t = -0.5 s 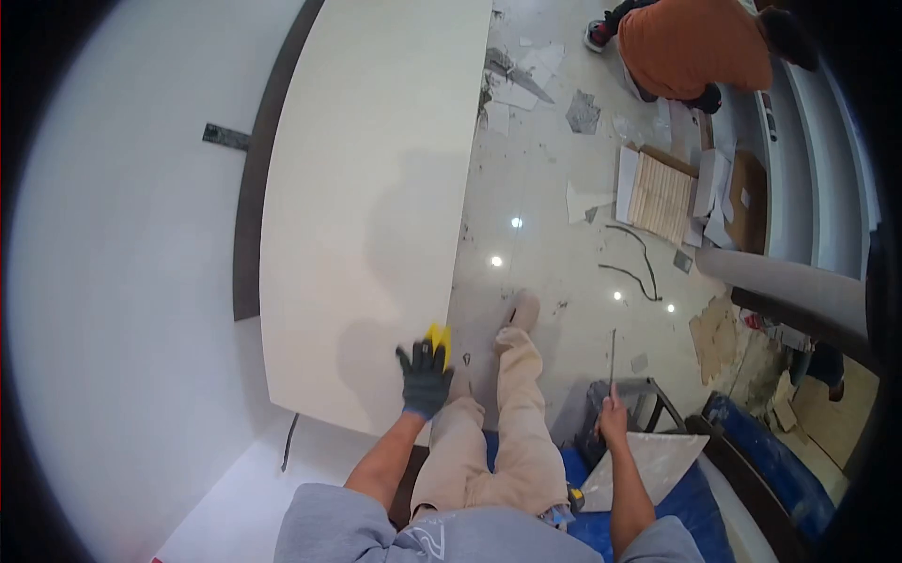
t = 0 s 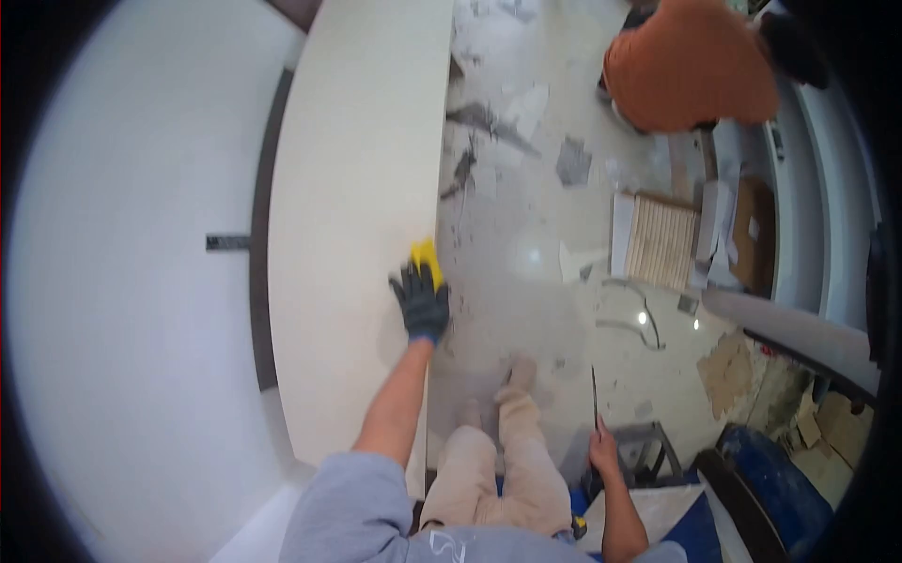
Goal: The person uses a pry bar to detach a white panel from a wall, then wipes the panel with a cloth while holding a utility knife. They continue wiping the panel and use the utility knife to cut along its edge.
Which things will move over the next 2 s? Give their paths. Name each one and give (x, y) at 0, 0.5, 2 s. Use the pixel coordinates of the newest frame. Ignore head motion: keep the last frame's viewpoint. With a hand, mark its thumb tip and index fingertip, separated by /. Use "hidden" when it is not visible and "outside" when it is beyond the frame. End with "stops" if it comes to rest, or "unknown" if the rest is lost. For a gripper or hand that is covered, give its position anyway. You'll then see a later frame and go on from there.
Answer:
yellow cloth: (426, 262) (424, 133) outside
long thin metal tool with black handle: (596, 411) (620, 348) outside
left hand: (445, 284)/(423, 261) (445, 151)/(424, 135) outside
right hand: (592, 432)/(600, 413) (616, 353)/(621, 338) outside

